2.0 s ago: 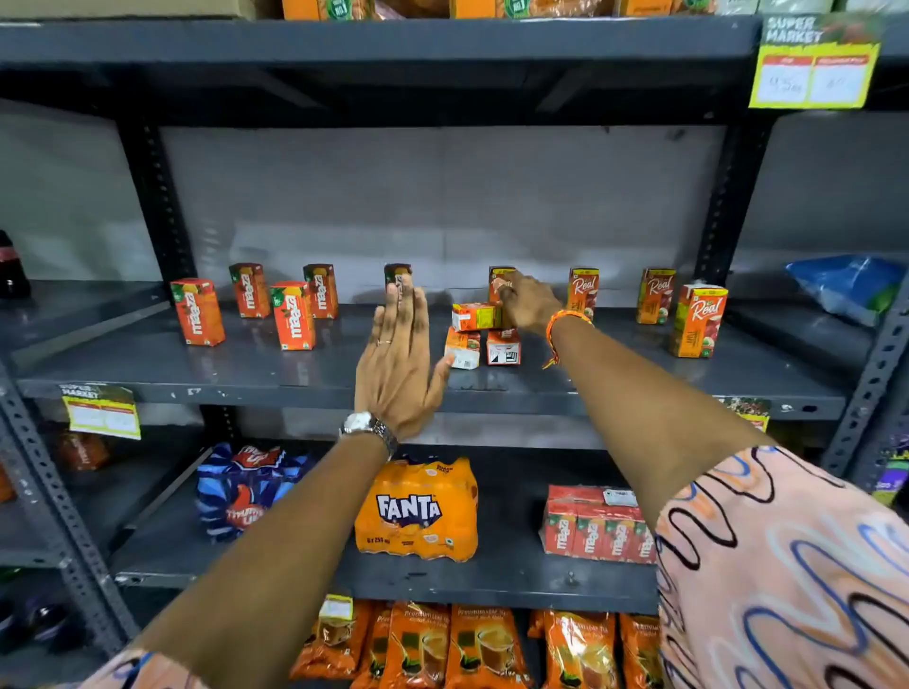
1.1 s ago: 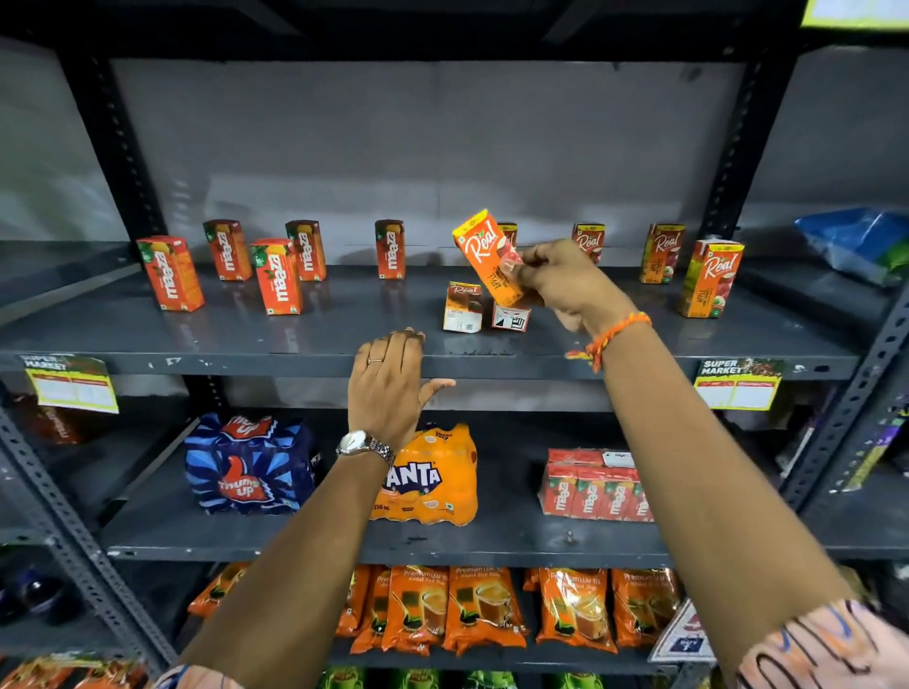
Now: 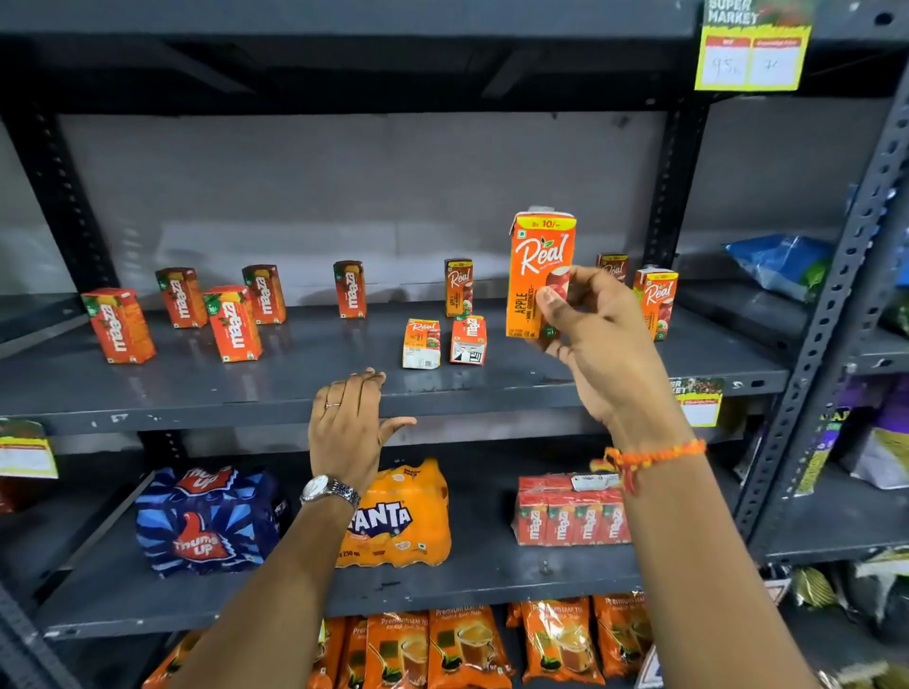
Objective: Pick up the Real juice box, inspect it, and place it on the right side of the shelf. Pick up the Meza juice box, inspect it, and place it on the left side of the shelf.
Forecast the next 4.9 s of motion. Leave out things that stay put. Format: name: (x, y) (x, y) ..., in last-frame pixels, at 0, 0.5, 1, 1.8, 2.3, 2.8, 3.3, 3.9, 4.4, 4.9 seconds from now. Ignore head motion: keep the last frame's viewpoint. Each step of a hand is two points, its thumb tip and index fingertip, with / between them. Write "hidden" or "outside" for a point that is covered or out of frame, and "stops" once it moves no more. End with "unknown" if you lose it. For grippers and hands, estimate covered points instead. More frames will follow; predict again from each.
orange Real juice box: (540, 276) (567, 303) (563, 308) (547, 307) stops
red Maaza juice box: (467, 340) (467, 340) (467, 340) (452, 340) (458, 283) (485, 243) (424, 248) (320, 319) stops
orange Real juice box: (422, 342) (422, 342) (422, 342) (422, 342) (422, 342) (422, 342) (422, 342) (422, 342) (411, 352) (394, 348)
left hand: (412, 410)/(372, 384) (410, 411)/(372, 382) (409, 412)/(371, 381) (410, 412)/(372, 380) (411, 414)/(371, 380) (414, 410)/(372, 382) (340, 421)/(284, 378) (312, 415)/(274, 393) stops
right hand: (541, 291)/(545, 279) (568, 317)/(578, 313) (578, 308)/(591, 297) (459, 325)/(474, 340) (470, 313)/(469, 306) (500, 293)/(505, 265) (412, 295)/(411, 275) (336, 338)/(341, 323) (390, 307)/(414, 320) (414, 337)/(412, 348)

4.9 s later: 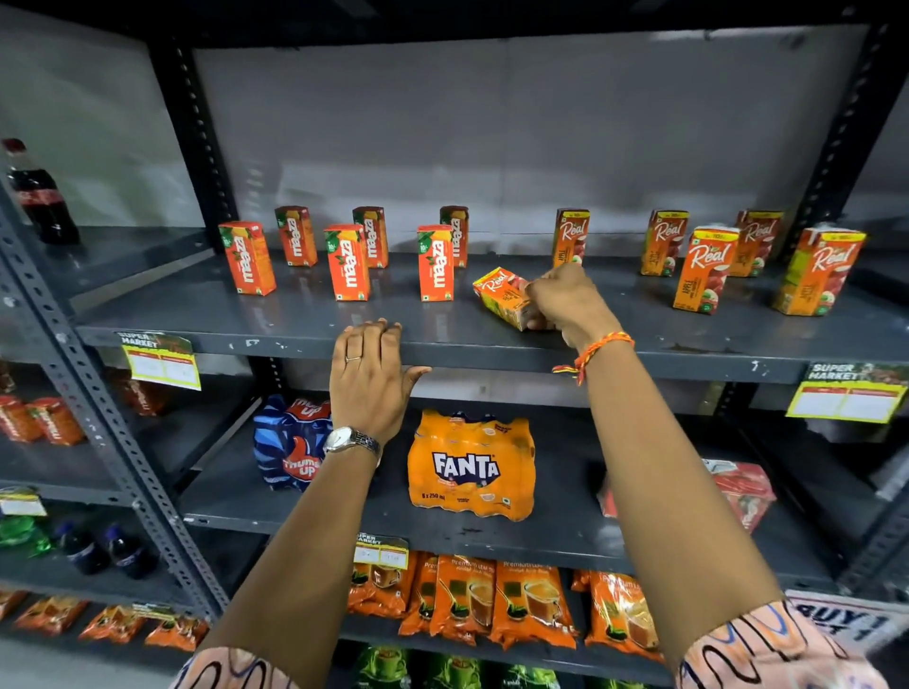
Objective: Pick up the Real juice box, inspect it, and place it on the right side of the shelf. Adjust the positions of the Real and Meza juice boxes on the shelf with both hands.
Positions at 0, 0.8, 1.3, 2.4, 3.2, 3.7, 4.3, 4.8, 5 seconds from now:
orange Real juice box: (508, 298) (632, 191) (588, 247) (584, 267) stops
left hand: (426, 361)/(387, 335) (422, 362)/(387, 333) (479, 391)/(460, 346) (564, 299)/(532, 263) (586, 307)/(571, 294) (583, 304)/(564, 287) (614, 362)/(557, 324) (608, 364)/(559, 319) (592, 354)/(565, 326)
right hand: (530, 288)/(528, 300) (649, 222)/(657, 198) (587, 273)/(596, 250) (716, 277)/(771, 251) (709, 298)/(711, 281) (714, 298)/(714, 284) (773, 285)/(859, 268) (789, 296)/(870, 271) (806, 275)/outside

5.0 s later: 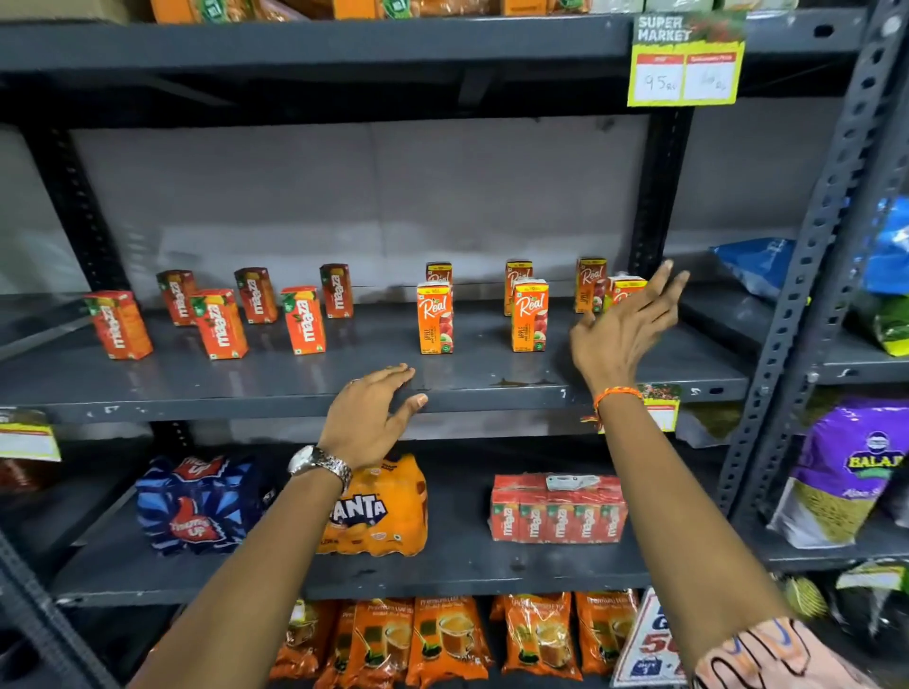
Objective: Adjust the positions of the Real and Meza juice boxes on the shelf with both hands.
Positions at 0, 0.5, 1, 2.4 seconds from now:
red Maaza juice box: (219, 322) (217, 323) (245, 323) (254, 320)
left hand: (423, 395)/(411, 370) (214, 356)/(210, 344) (215, 353)/(220, 349) (212, 347)/(216, 338)
right hand: (593, 316)/(671, 270) (339, 344)/(362, 292) (297, 342)/(320, 323) (317, 342)/(332, 330)

